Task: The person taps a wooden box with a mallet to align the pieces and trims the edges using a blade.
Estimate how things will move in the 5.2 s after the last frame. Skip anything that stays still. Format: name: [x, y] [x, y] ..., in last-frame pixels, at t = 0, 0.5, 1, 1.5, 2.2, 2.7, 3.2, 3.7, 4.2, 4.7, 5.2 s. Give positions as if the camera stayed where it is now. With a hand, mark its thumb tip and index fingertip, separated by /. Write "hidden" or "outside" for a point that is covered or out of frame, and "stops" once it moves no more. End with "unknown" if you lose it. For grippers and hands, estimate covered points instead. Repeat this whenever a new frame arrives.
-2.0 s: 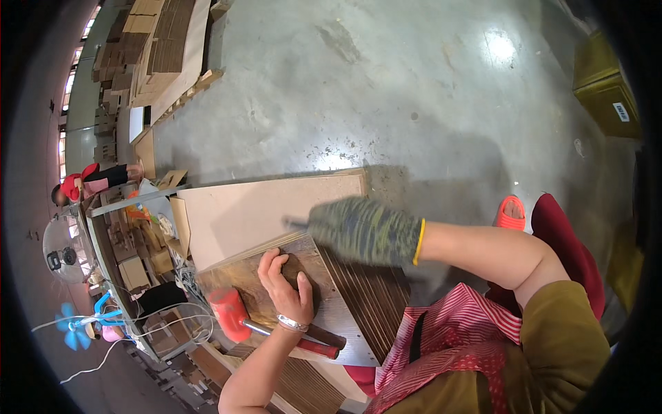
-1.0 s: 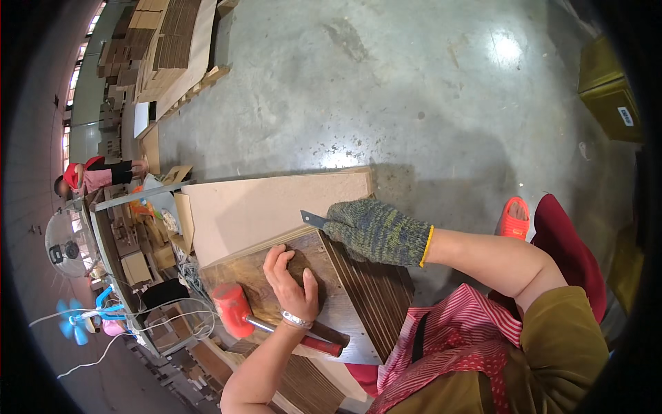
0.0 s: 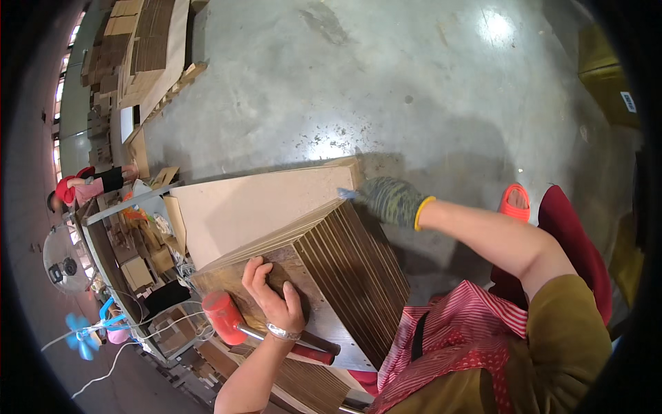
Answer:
flat metal blade: [349, 194] [326, 189] [349, 192] [363, 179] [334, 201] [309, 226] [307, 216] [325, 176] [288, 233] [319, 215] [360, 191]
left hand: [287, 286]/[267, 266] [284, 293]/[259, 273] [284, 299]/[258, 278] [284, 297]/[260, 276] [283, 296]/[259, 276] [284, 290]/[264, 272] [288, 286]/[268, 268] [286, 288]/[266, 269] [284, 292]/[260, 272] [284, 298]/[257, 276] [283, 298]/[257, 276]
right hand: [353, 210]/[332, 199] [353, 206]/[336, 197] [364, 199]/[346, 191] [379, 191]/[359, 180] [357, 207]/[337, 195] [339, 226]/[311, 213] [330, 247]/[305, 220] [350, 207]/[332, 183] [325, 243]/[302, 229] [349, 213]/[332, 204] [372, 197]/[354, 190]

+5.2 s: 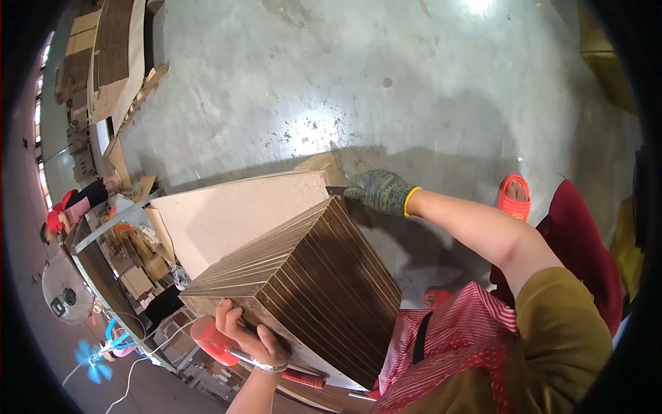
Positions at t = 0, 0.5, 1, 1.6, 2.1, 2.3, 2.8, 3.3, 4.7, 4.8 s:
flat metal blade: [337, 190] [332, 187] [331, 189] [376, 156] [435, 167] [437, 176] [434, 154] [434, 161] [401, 163] [374, 168]
left hand: [262, 331]/[233, 307] [258, 328]/[232, 307] [259, 328]/[232, 306] [261, 327]/[235, 305] [260, 322]/[228, 297] [274, 300]/[255, 278] [347, 284]/[330, 240] [364, 250]/[353, 218] [267, 282]/[267, 276] [268, 281]/[268, 276]
right hand: [351, 197]/[330, 190] [345, 203]/[328, 193] [343, 194]/[328, 188] [397, 164]/[404, 159] [451, 164]/[448, 161] [449, 169]/[447, 162] [451, 159]/[446, 153] [456, 166]/[448, 158] [426, 174]/[417, 163] [398, 185]/[392, 174]

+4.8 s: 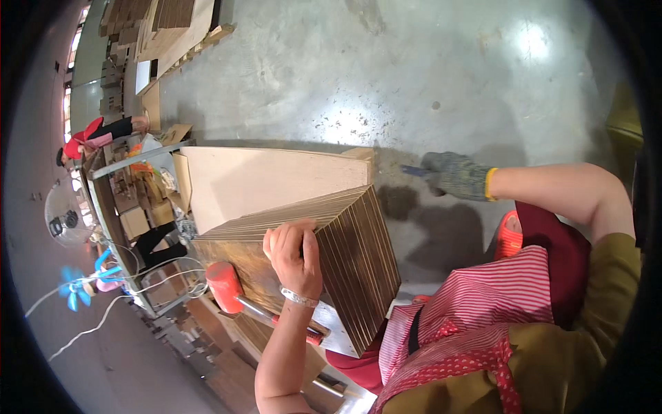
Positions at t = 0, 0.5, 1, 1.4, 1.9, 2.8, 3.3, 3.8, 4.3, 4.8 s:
flat metal blade: [414, 171] [361, 185] [351, 194] [309, 218] [340, 176] [336, 193] [331, 171] [384, 145] [375, 133] [386, 117]
left hand: [311, 234]/[311, 231] [301, 220]/[310, 218] [311, 224]/[308, 215] [307, 224]/[274, 204] [303, 233]/[275, 216] [297, 242]/[270, 224] [304, 256]/[288, 231] [300, 258]/[285, 232] [309, 222]/[301, 217] [342, 205]/[328, 209]
right hand: [429, 189]/[426, 180] [361, 186]/[367, 205] [348, 203]/[360, 212] [338, 246]/[322, 223] [341, 206]/[341, 188] [345, 207]/[352, 214] [343, 172]/[332, 179] [375, 162]/[371, 159] [378, 142]/[371, 147] [388, 127]/[381, 131]

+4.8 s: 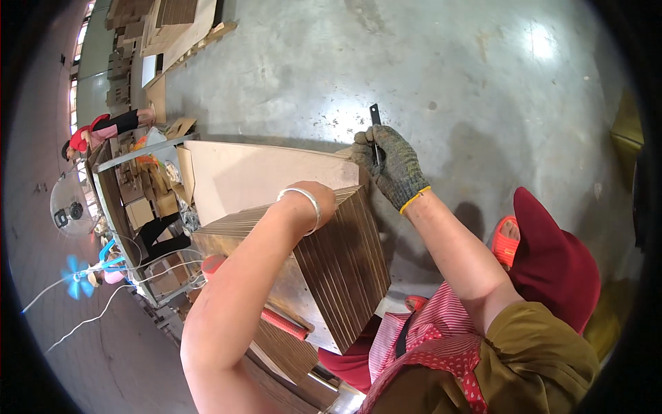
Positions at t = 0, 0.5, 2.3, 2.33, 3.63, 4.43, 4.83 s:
flat metal blade: [375, 120] [348, 176] [299, 216] [300, 213] [359, 174] [359, 187] [384, 182]
left hand: [331, 206]/[318, 209] [279, 252]/[267, 228] [278, 245]/[264, 223] stops
right hand: [377, 131]/[370, 134] [358, 190]/[358, 196] [346, 216]/[327, 190] [342, 219]/[320, 192] [358, 199]/[353, 190] [365, 199]/[353, 185] [375, 192]/[379, 182]

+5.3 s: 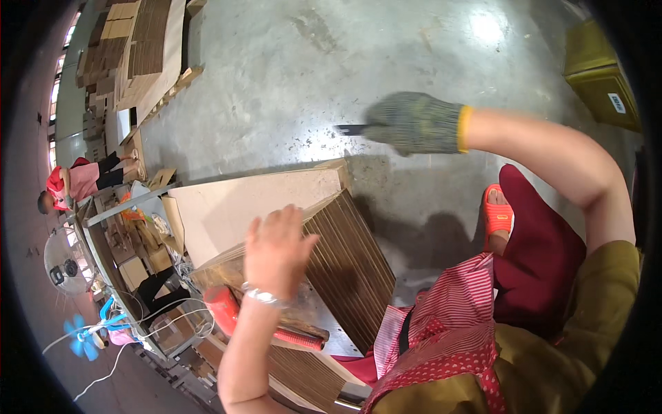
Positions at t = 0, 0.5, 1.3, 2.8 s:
flat metal blade: [352, 129] [412, 147] [414, 149] [401, 161]
red rubber mallet: [236, 320] [236, 320] [236, 320] [245, 333]
left hand: [308, 239]/[291, 213] [359, 254]/[344, 211] [352, 214]/[335, 187] [220, 328]/[218, 325]
right hand: [375, 142]/[385, 138] [427, 155]/[437, 167] [431, 157]/[442, 170] [410, 172]/[421, 175]

